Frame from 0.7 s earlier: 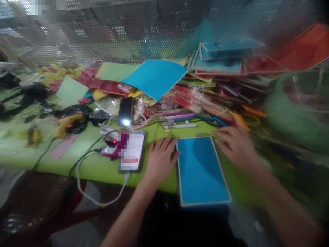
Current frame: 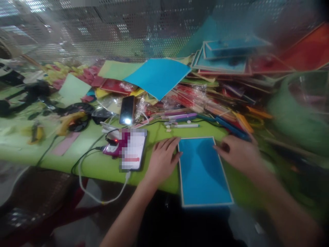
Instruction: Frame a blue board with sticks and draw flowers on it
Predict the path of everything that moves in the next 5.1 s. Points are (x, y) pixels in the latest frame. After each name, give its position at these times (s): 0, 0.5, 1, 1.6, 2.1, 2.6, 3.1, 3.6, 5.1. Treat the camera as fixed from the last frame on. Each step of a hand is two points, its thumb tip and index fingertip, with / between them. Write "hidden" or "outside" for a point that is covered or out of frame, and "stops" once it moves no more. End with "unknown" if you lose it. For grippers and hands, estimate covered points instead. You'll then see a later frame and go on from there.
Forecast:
blue board framed with sticks: (204, 171) (206, 177) (201, 171) (205, 162) (209, 167) (210, 167) (206, 168) (206, 169) (201, 159)
left hand: (179, 151)/(180, 139) (177, 151)/(179, 139) (172, 148)/(172, 135) (171, 148)/(174, 141) (179, 153)/(185, 145) (185, 154)/(186, 144) (183, 152)/(183, 145) (183, 152)/(185, 142) (175, 145)/(177, 136)
right hand: (214, 145)/(224, 149) (215, 145)/(219, 149) (210, 147)/(217, 149) (217, 143)/(208, 135) (215, 143)/(209, 142) (215, 144)/(207, 141) (211, 145)/(204, 143) (211, 146)/(203, 145) (217, 142)/(212, 139)

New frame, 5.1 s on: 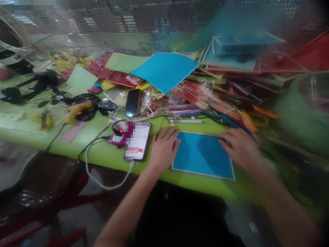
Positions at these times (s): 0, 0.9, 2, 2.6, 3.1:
right hand: (220, 139)/(215, 136) (239, 125)/(236, 127) (218, 139)/(212, 137) (237, 134)/(231, 133) (226, 145)/(221, 138)

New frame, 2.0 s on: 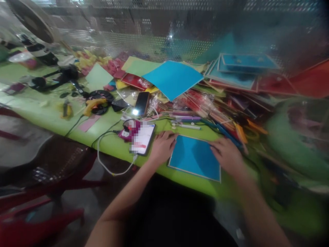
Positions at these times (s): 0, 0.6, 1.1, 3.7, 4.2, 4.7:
left hand: (174, 141)/(179, 134) (174, 143)/(178, 134) (175, 143)/(178, 134) (177, 146)/(181, 136) (181, 156)/(187, 144) (181, 161)/(189, 153)
right hand: (211, 146)/(207, 143) (229, 143)/(225, 141) (217, 151)/(214, 144) unknown

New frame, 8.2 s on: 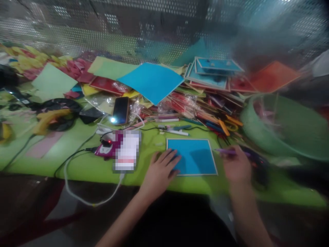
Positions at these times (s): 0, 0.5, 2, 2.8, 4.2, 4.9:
light purple marker: (231, 152) (226, 149) (193, 147) (191, 147) (193, 146) (196, 150)
left hand: (176, 168)/(181, 157) (184, 176)/(186, 162) (185, 179)/(186, 164) (184, 179)/(186, 163) (173, 163)/(176, 154) (168, 151)/(170, 150)
right hand: (235, 147)/(230, 149) (225, 147)/(221, 146) (188, 146)/(190, 147) (187, 147)/(189, 148) (189, 145)/(191, 146) (195, 148)/(193, 148)

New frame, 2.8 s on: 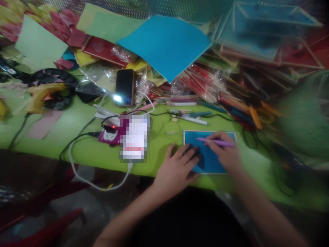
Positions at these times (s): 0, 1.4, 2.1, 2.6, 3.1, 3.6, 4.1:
light purple marker: (215, 142) (220, 141) (235, 155) (242, 159) (268, 165) (201, 103) (193, 112)
left hand: (199, 173)/(201, 157) (188, 156)/(192, 146) (183, 142)/(185, 141) (197, 149)/(201, 148) (204, 145)/(206, 143) (187, 133)/(187, 126) (187, 134)/(189, 129)
right hand: (206, 139)/(208, 140) (210, 138)/(211, 139) (220, 144)/(215, 142) (221, 147)/(215, 147) (232, 149)/(228, 148) (200, 103)/(197, 99) (216, 110)/(212, 109)

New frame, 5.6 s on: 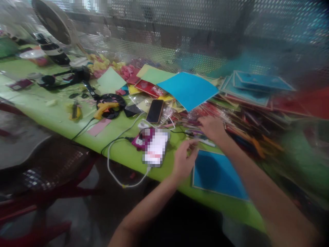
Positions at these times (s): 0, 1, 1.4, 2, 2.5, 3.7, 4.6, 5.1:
magenta marker: hidden (240, 173) (233, 167) (224, 161) (221, 159) (222, 160) stops
left hand: (196, 148)/(199, 141) (225, 181)/(212, 179) (206, 174)/(198, 179) (208, 182)/(203, 181) stops
right hand: (200, 126)/(199, 123) (232, 168)/(226, 173) unknown

